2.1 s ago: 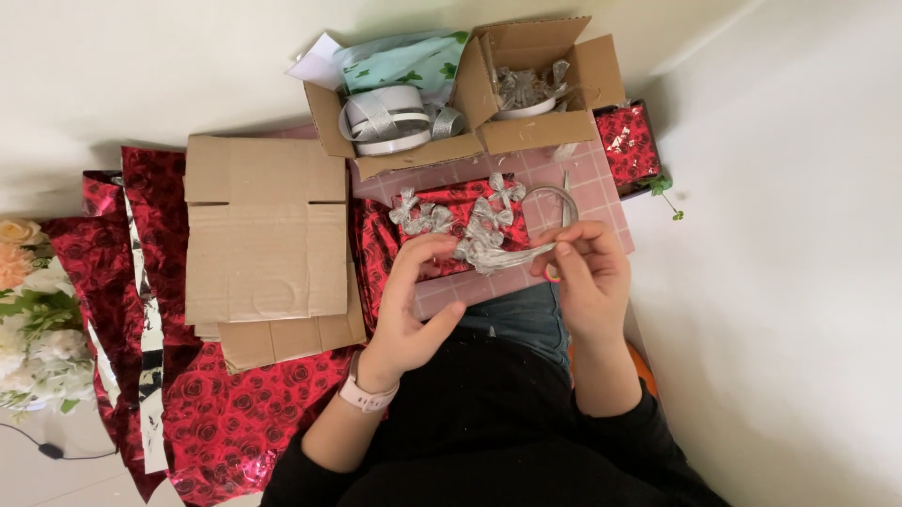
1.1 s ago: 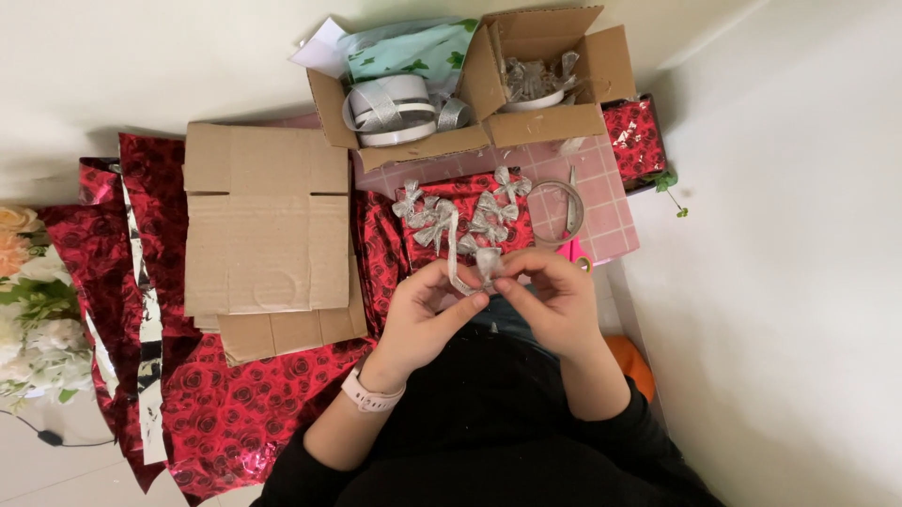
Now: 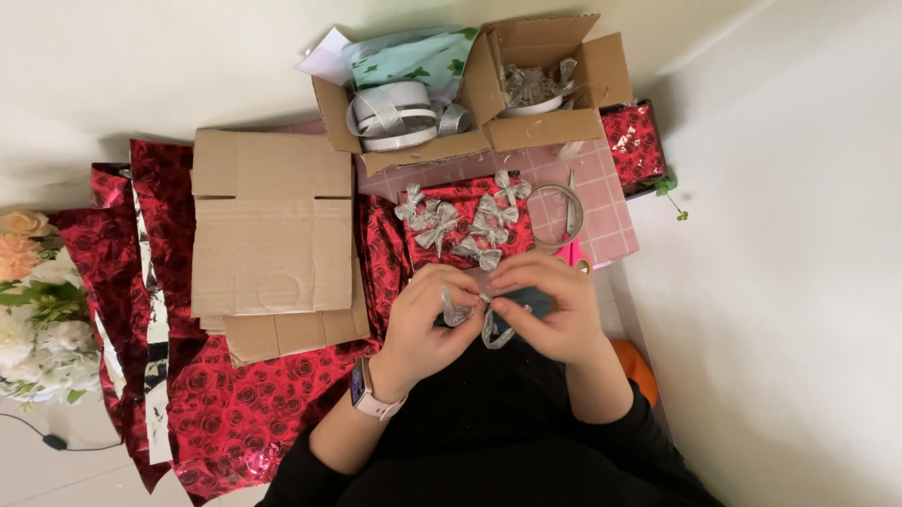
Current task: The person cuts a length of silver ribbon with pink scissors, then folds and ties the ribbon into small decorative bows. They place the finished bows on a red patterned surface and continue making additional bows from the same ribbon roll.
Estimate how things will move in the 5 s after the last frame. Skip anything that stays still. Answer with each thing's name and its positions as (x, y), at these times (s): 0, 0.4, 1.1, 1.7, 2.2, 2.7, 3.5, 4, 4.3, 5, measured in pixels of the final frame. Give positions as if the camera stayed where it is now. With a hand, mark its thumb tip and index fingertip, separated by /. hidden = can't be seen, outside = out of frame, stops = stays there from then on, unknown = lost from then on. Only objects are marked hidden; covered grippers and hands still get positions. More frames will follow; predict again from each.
silver ribbon strip: (479, 307) (477, 301) (481, 299) (473, 295) (478, 295) (485, 294) (476, 291) (480, 292) (479, 288) (488, 284)
left hand: (486, 299)/(477, 304) (481, 294)/(481, 281) (484, 297)/(479, 297) (474, 289)/(475, 289) (480, 293)/(478, 288) (482, 290)/(481, 285) (471, 284)/(471, 274) (474, 288)/(477, 275) (469, 286)/(469, 276) (485, 287)/(482, 272)
right hand: (490, 301)/(493, 289) (487, 298)/(486, 290) (492, 291)/(494, 281) (485, 291)/(482, 294) (487, 280)/(488, 282) (491, 281)/(494, 284) (480, 281)/(484, 281) (485, 280)/(491, 286) (485, 286)/(485, 286) (494, 276)/(497, 279)

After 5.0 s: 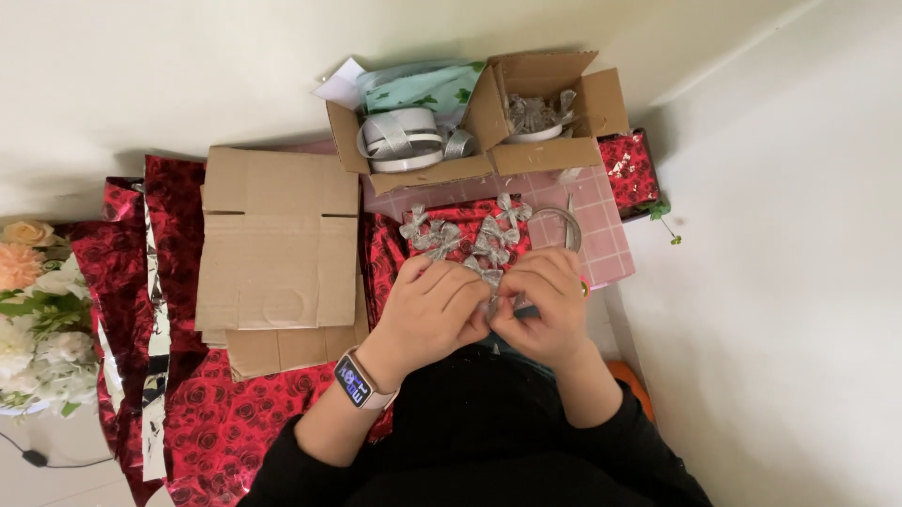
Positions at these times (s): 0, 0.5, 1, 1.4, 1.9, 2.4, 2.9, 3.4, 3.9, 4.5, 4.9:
silver ribbon strip: (492, 303) (481, 303) (484, 300) (491, 300) (481, 284) (478, 245) (475, 245) (472, 259) (485, 269) (492, 274) (504, 274)
left hand: (489, 306)/(486, 290) (476, 300)/(474, 290) (478, 301)/(479, 291) (481, 299)/(485, 291) (475, 280)/(477, 270) (466, 249)/(465, 245) (463, 252)/(465, 253) (463, 265)/(462, 253) (469, 278)/(472, 271) (490, 289)/(479, 290) (487, 309)/(476, 304)
right hand: (498, 295)/(501, 298) (484, 301)/(485, 295) (493, 293)/(494, 298) (495, 292)/(498, 297) (481, 288)/(486, 280) (491, 245)/(491, 244) (484, 250)/(482, 244) (472, 257)/(472, 249) (504, 260)/(505, 259) (496, 280)/(500, 268) (525, 254)/(523, 250)

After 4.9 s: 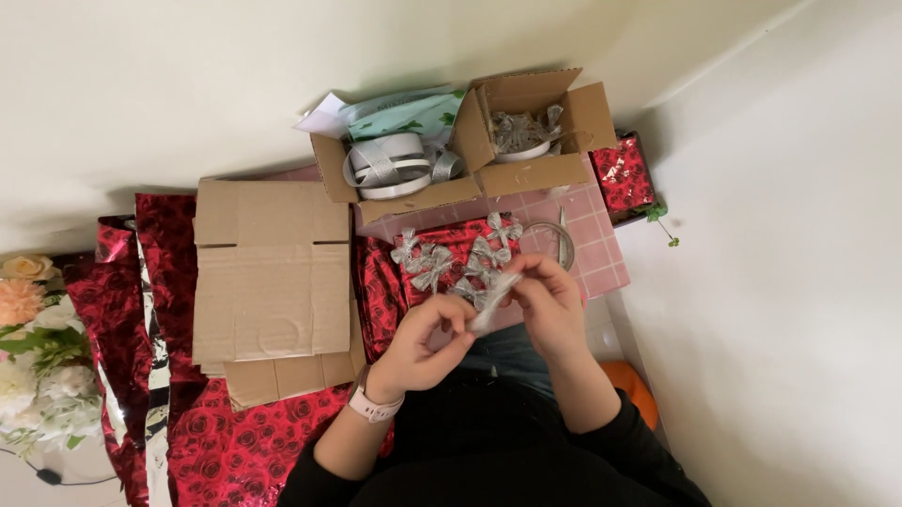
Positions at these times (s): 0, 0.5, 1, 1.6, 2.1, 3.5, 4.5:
silver ribbon strip: (493, 299) (520, 270) (507, 266) (510, 268) (515, 279) (463, 291) (486, 297)
left hand: (476, 337)/(465, 333) (466, 306)/(471, 308) (460, 315)/(463, 307) (455, 310)/(455, 301) (460, 321)/(461, 305) (464, 309)/(470, 309) (476, 319)/(482, 323)
right hand: (514, 276)/(513, 272) (551, 244)/(545, 242) (531, 247)/(537, 238) (544, 261)/(533, 247) (547, 253)/(547, 240) (473, 300)/(490, 238) (479, 306)/(482, 298)

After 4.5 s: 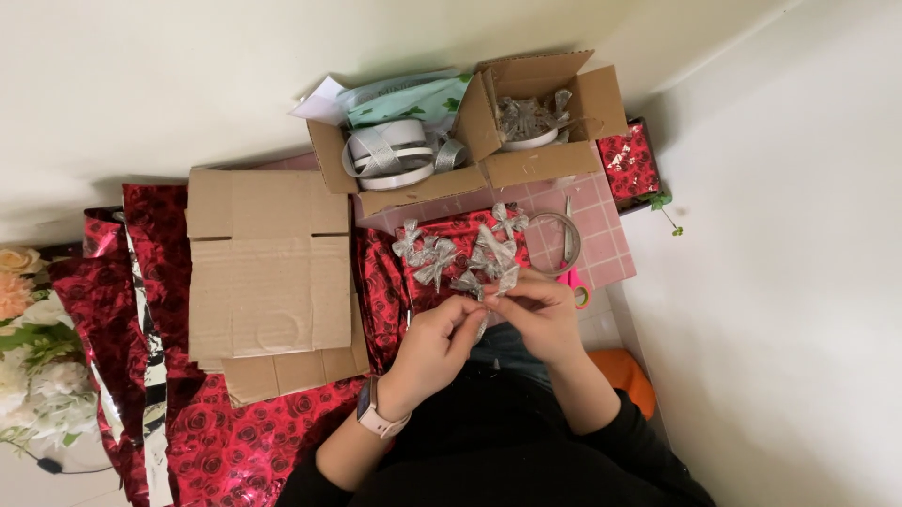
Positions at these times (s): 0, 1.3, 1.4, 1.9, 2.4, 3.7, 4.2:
silver ribbon strip: (493, 292) (481, 277) (495, 280) (491, 252) (475, 220) (452, 222) (453, 220)
left hand: (483, 314)/(489, 318) (475, 254)/(490, 256) (486, 260)/(496, 254) (493, 268)/(490, 249) (475, 232)/(477, 248) (459, 227)/(463, 248) (460, 225)/(465, 235)
right hand: (486, 301)/(489, 292) (486, 253)/(490, 247) (492, 249)/(491, 243) (497, 215)/(496, 216) (483, 228)/(483, 228) (474, 228)/(468, 248) (468, 232)/(467, 256)

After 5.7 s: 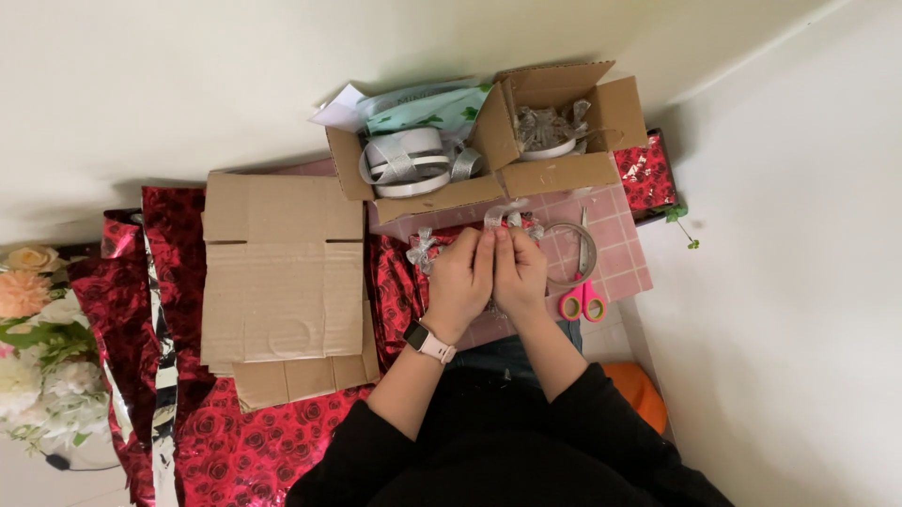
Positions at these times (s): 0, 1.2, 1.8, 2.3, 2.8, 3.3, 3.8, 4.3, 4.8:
silver ribbon strip: (495, 220) (493, 225) (494, 229) (496, 233) (494, 241) (504, 227) (496, 228) stops
left hand: (491, 235)/(492, 252) (487, 239)/(484, 269) (488, 245)/(483, 275) (487, 244)/(480, 276) (482, 243)/(478, 274) (505, 253)/(494, 266) (497, 251)/(493, 270) (489, 247)/(493, 264) (484, 245)/(491, 251)
right hand: (505, 231)/(495, 260) (502, 233)/(493, 261) (504, 236)/(494, 265) (503, 239)/(496, 265) (515, 235)/(495, 262) (512, 231)/(501, 251) (509, 228)/(498, 248) (527, 237)/(494, 252) (500, 238)/(489, 260)

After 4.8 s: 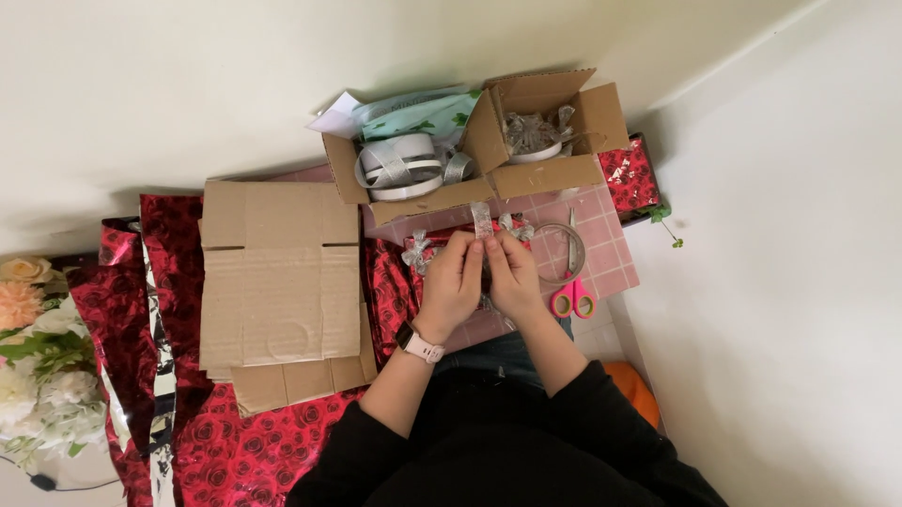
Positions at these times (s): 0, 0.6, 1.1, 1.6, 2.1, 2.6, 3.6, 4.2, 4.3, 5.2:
silver ribbon strip: (482, 227) (480, 229) (483, 235) (480, 232) (469, 228) (487, 262) (487, 272) (483, 277) (487, 278) (492, 280)
left hand: (478, 243)/(484, 249) (482, 246)/(481, 269) (482, 248)/(479, 272) (476, 241)/(482, 257) (468, 238)/(473, 258) (486, 254)/(486, 266) (477, 245)/(486, 260) (476, 242)/(485, 253) (477, 243)/(485, 256) (483, 245)/(491, 243)

